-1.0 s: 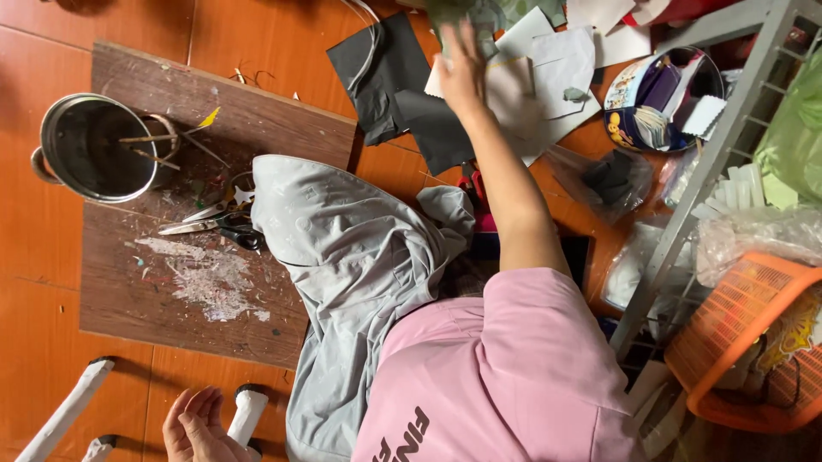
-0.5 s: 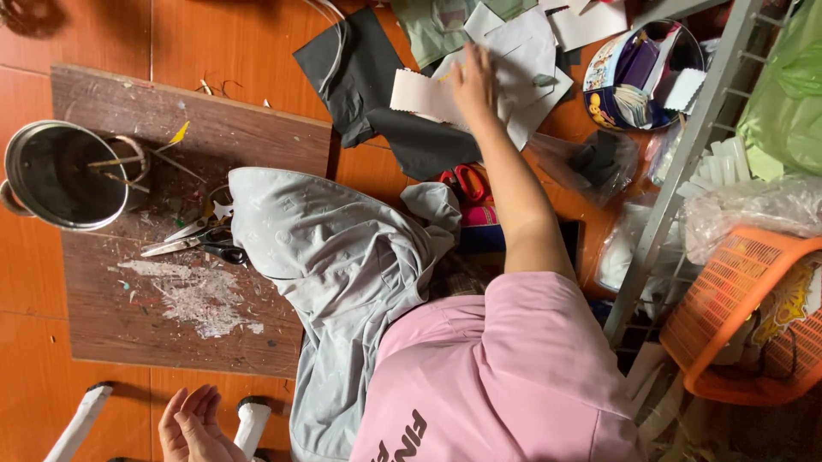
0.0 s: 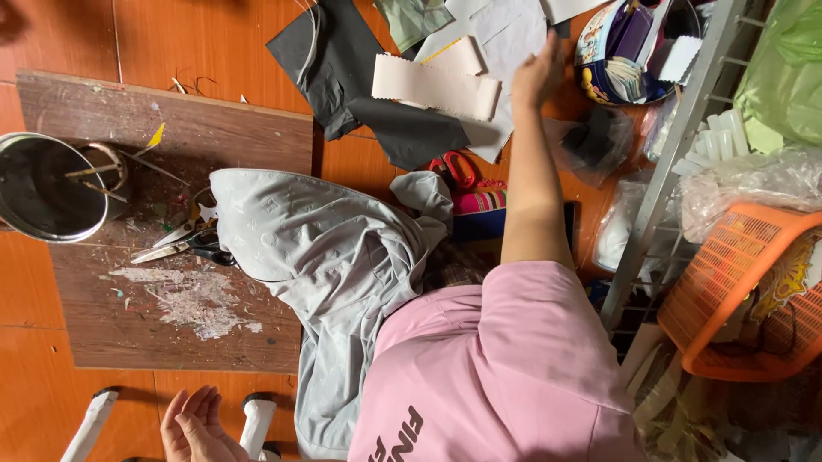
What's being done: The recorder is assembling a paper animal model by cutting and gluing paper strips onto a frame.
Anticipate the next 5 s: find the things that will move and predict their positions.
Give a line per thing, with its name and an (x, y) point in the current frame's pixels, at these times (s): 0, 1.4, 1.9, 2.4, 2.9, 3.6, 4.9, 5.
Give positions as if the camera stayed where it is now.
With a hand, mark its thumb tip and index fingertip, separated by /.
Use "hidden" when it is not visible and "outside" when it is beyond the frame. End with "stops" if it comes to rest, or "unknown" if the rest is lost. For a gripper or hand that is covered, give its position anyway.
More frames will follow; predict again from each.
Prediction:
white paper strips with serrated edges: hidden hidden hidden outside outside outside (308, 403) (308, 403)
left hand: (175, 412)/(184, 395) (199, 402)/(206, 387) (227, 405)/(231, 389) (341, 450)/(337, 445) (360, 413)/(364, 413) (328, 405)/(323, 407) (379, 424)/(379, 427) (381, 429)/(382, 431)
right hand: (534, 53)/(555, 27) (465, 63)/(478, 43) (292, 83)/(282, 75) (199, 219)/(189, 213) (156, 156)/(151, 148) (116, 160)/(122, 152) (88, 175)/(93, 165) (88, 178)/(92, 168)

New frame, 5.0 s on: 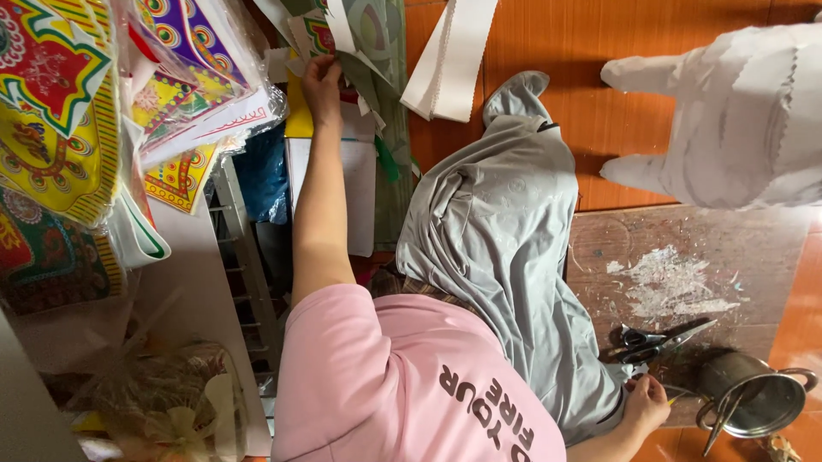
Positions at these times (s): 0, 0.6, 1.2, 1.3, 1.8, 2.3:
red and green decorative paper cutouts: (321, 36) (338, 43) (335, 15) (331, 10) outside outside
left hand: (337, 61)/(334, 55) (379, 67)/(374, 41) (382, 70)/(361, 46) (379, 72)/(365, 49) (369, 46)/(398, 8) (364, 28)/(364, 38)
right hand: (646, 372)/(642, 371) (654, 350)/(650, 347) (421, 110)/(417, 100) (413, 118)/(411, 101) (426, 109)/(433, 80) (418, 113)/(428, 82)

